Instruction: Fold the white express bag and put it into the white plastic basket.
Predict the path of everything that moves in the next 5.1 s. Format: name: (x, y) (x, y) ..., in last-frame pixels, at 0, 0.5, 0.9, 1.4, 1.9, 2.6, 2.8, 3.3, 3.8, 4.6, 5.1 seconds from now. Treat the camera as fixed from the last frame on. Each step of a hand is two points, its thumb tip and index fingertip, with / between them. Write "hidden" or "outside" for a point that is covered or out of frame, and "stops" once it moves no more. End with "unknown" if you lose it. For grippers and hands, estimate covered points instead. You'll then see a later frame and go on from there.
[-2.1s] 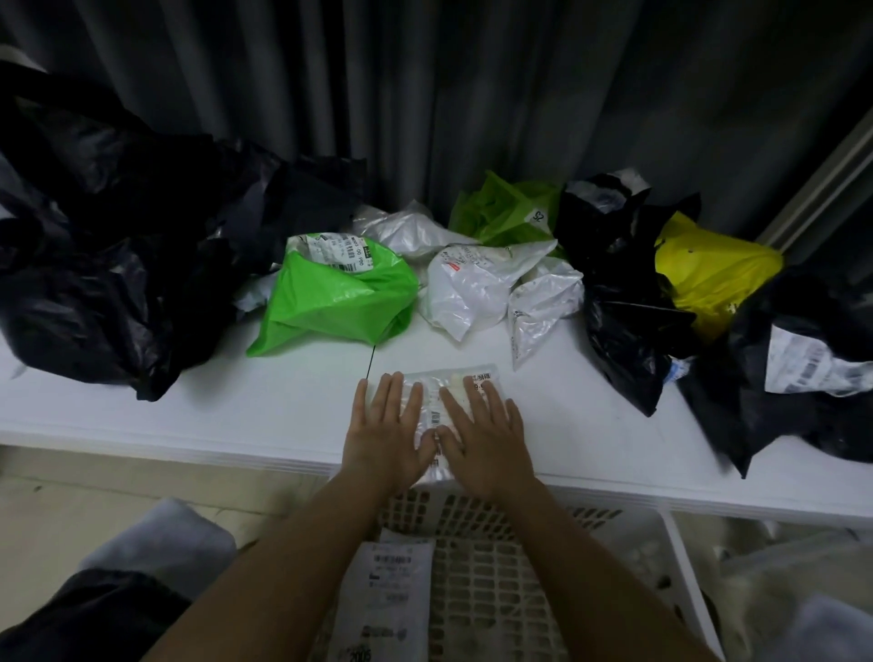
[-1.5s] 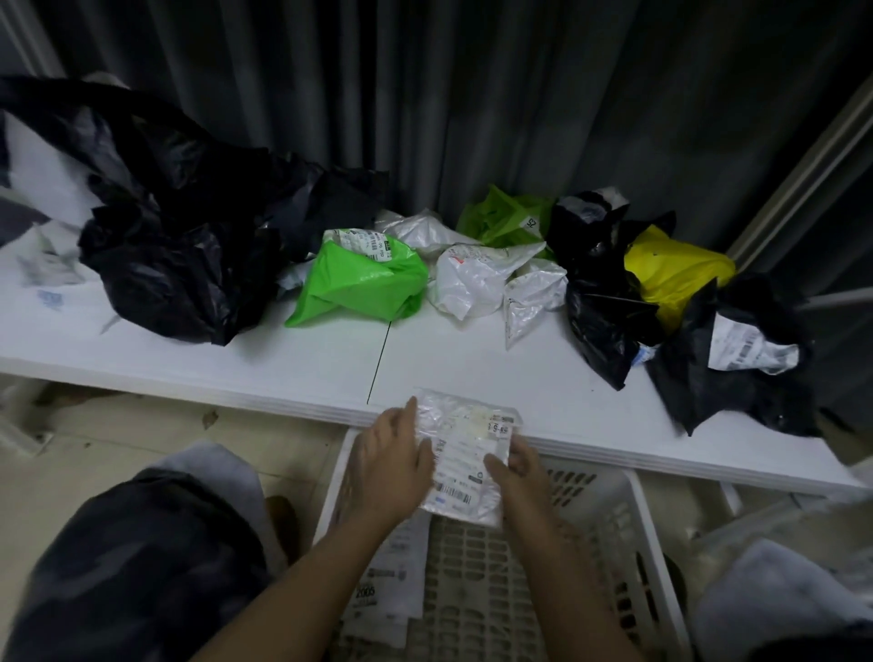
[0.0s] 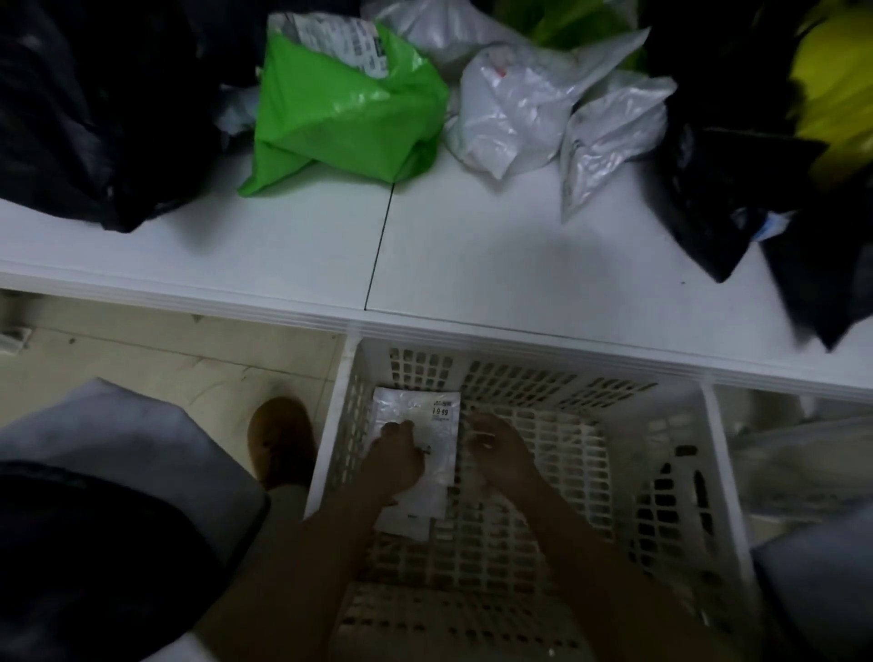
small white express bag labeled 3002: (607, 139) (607, 139) (607, 139) (610, 159) (562, 297) (506, 281) (497, 277) (492, 278) (492, 284) (482, 291) (501, 286)
left hand: (416, 447)/(407, 422) (473, 350)/(474, 348) (504, 214)/(517, 199) (508, 203)/(528, 191) (528, 232)/(523, 170) (531, 263)/(494, 200) (525, 258)/(494, 204) (493, 274)/(477, 231) (488, 273)/(476, 208) (476, 274)/(464, 199) (498, 248)/(490, 197)
right hand: (478, 443)/(473, 417) (523, 361)/(505, 353) (565, 235)/(623, 178) (614, 233)/(621, 189) (610, 327)/(585, 284) (550, 288)/(530, 249) (525, 269)/(517, 211) (515, 273)/(515, 220) (568, 226)/(570, 208) (580, 254)/(568, 247) (557, 226)/(550, 204)

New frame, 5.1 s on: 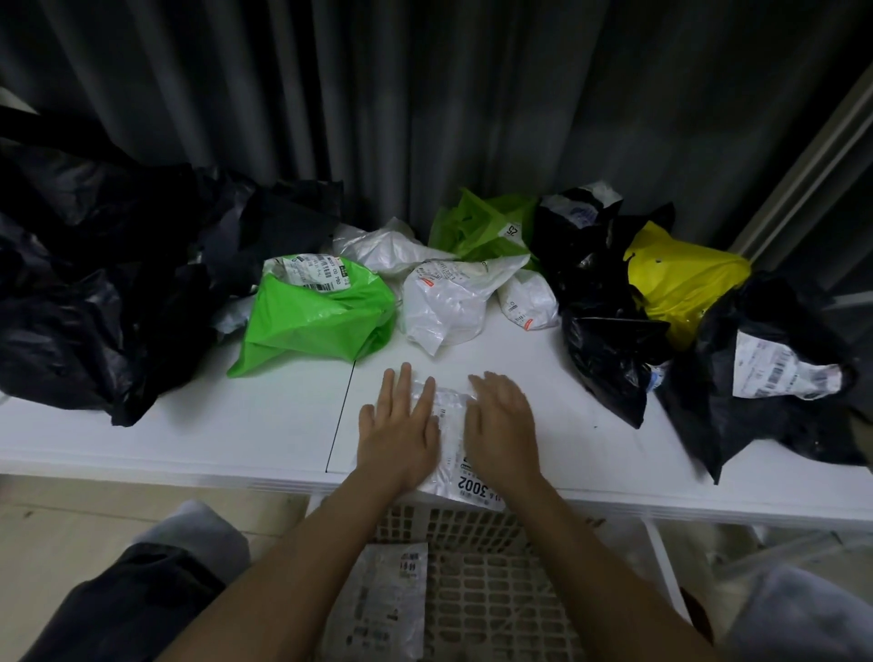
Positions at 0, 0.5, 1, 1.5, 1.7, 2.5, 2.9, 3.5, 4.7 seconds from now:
small white express bag labeled 3002: (443, 441) (439, 429) (439, 427) (439, 428) (439, 429) (438, 432) (444, 491) (432, 598) (383, 609)
left hand: (435, 412)/(428, 371) (433, 427)/(434, 382) (432, 425)/(433, 383) (433, 428)/(433, 385) (435, 428)/(433, 385) (436, 423)/(397, 383) (428, 446)/(413, 432) (399, 493)/(375, 462) (388, 612)/(366, 554)
right hand: (475, 395)/(473, 374) (446, 427)/(451, 386) (446, 428)/(449, 387) (446, 430)/(449, 387) (445, 430)/(449, 389) (447, 435)/(455, 396) (465, 483)/(482, 436) (482, 561)/(474, 544) (415, 610)/(417, 601)

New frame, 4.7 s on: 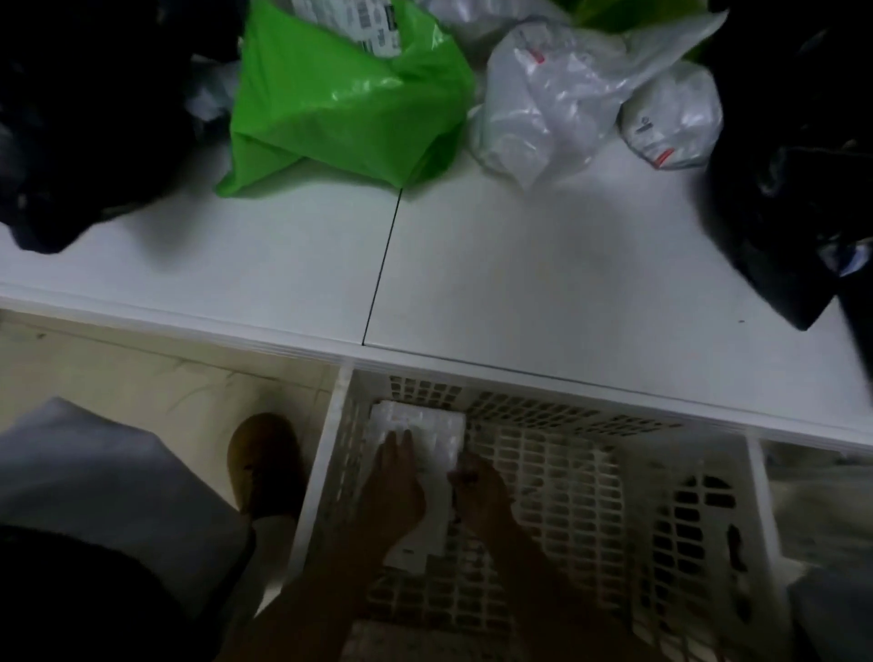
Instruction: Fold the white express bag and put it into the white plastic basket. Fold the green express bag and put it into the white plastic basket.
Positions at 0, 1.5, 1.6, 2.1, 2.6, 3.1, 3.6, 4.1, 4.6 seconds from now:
small white express bag labeled 3002: (419, 478) (428, 462) stops
large white express bag with red-marked label: (559, 96) (559, 96) (559, 96) (559, 96) (585, 86) (570, 122) (650, 172) (589, 271) (572, 292)
left hand: (425, 483)/(401, 423) (442, 469)/(434, 451) (455, 463)/(443, 445) (544, 351)/(532, 295) (586, 167)/(568, 68) (534, 155)/(544, 41) (583, 230)/(644, 21) (475, 349)/(562, 236) (546, 331)/(552, 242)
right hand: (451, 480)/(452, 470) (468, 478)/(455, 455) (482, 482)/(470, 460) (558, 390)/(535, 354) (672, 165)/(647, 83) (704, 120)/(691, 145) (738, 319)/(790, 242) (614, 404)/(637, 367) (613, 266)/(617, 184)

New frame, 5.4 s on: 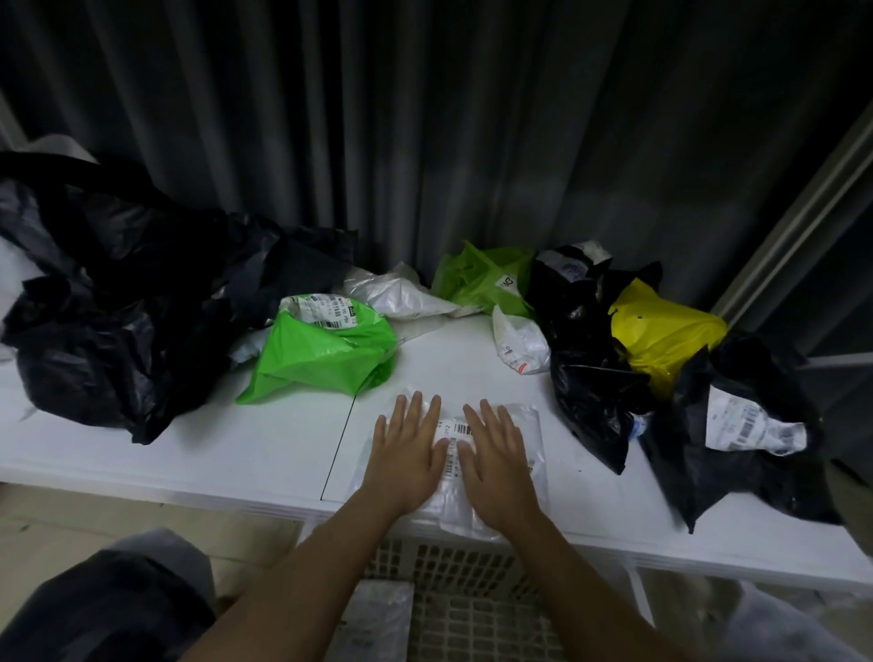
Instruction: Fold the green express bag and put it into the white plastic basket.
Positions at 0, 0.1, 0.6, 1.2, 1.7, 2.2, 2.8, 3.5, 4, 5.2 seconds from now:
left hand: (448, 435)/(433, 392) (444, 447)/(426, 394) (439, 440)/(420, 401) (440, 440)/(438, 406) (442, 441)/(438, 407) (443, 450)/(439, 408) stops
right hand: (463, 442)/(465, 404) (460, 451)/(466, 409) (460, 448)/(467, 408) (450, 437)/(462, 406) (453, 445)/(460, 407) (451, 448)/(460, 409) (449, 449)/(459, 412) (446, 457)/(459, 436) (446, 456)/(458, 443) (447, 452)/(458, 416)

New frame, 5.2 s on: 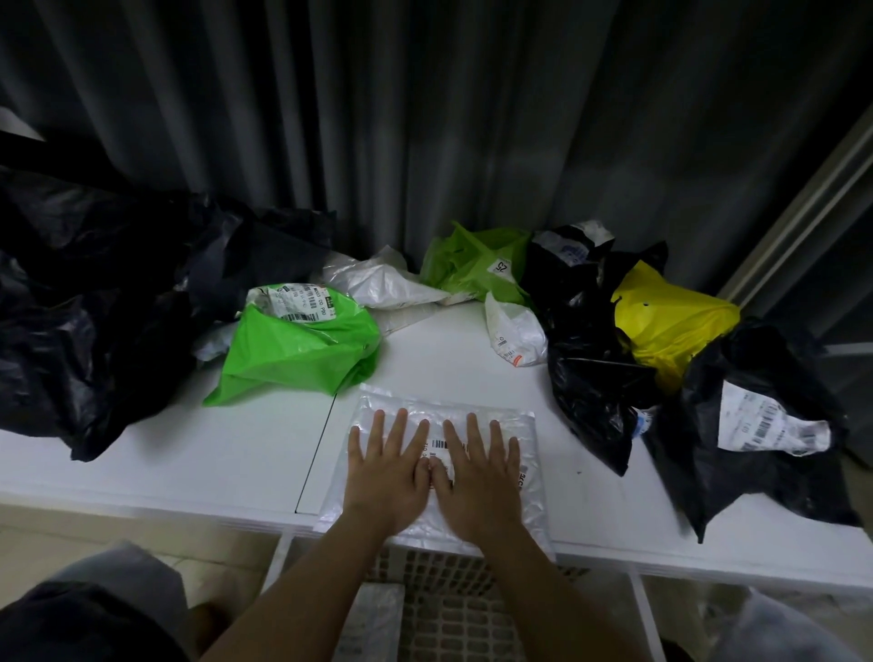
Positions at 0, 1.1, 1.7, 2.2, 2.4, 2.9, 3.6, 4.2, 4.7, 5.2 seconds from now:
large white express bag with red-marked label: (436, 471) (436, 469) (438, 470) (434, 469) (435, 469) (436, 470) (441, 450) stops
white express bag with orange markings: (382, 284) (382, 284) (382, 284) (382, 284) (382, 284) (382, 284) (382, 284) (389, 296) (409, 298) (460, 367)
left hand: (428, 462)/(425, 411) (431, 449)/(427, 408) (428, 447)/(425, 400) (431, 483)/(424, 429) (430, 485)/(424, 431) (429, 482)/(424, 431) (426, 455)/(417, 415) (377, 329)/(371, 332) (370, 303)/(366, 288) (400, 350)/(396, 364)
right hand: (433, 459)/(448, 415) (435, 450)/(454, 405) (436, 488)/(449, 438) (442, 494)/(454, 437) (440, 489)/(453, 433) (436, 453)/(448, 410) (449, 486)/(451, 445) (403, 330)/(415, 277) (413, 295)/(436, 288) (461, 390)/(449, 368)

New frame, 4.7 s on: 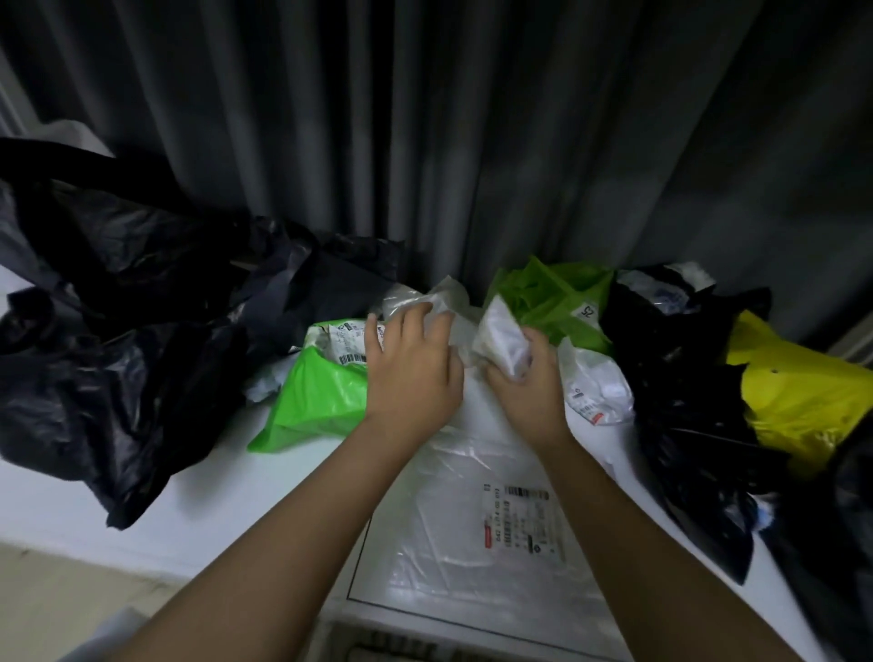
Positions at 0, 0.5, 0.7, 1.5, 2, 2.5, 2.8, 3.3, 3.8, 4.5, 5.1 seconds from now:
white express bag with orange markings: (480, 341) (553, 443) (562, 490) (525, 543) (520, 540) (517, 534) (516, 534) (516, 534) (515, 534) (518, 538) (520, 529)
left hand: (449, 356)/(440, 334) (487, 418)/(475, 429) (475, 453)/(469, 456) (504, 511)/(480, 462) (516, 544)/(507, 488) (515, 551)/(501, 514) (510, 555)/(499, 517) (515, 549)/(504, 503) (512, 553)/(500, 514) (522, 560)/(511, 486) (528, 550)/(510, 487)
right hand: (491, 343)/(513, 333) (579, 490)/(550, 448) (669, 512)/(620, 480) (596, 516)/(595, 541) (549, 549)/(531, 482) (530, 546)/(527, 496) (529, 546)/(525, 498) (528, 542)/(525, 502) (530, 542)/(523, 505) (531, 567)/(520, 497) (528, 559)/(523, 527)

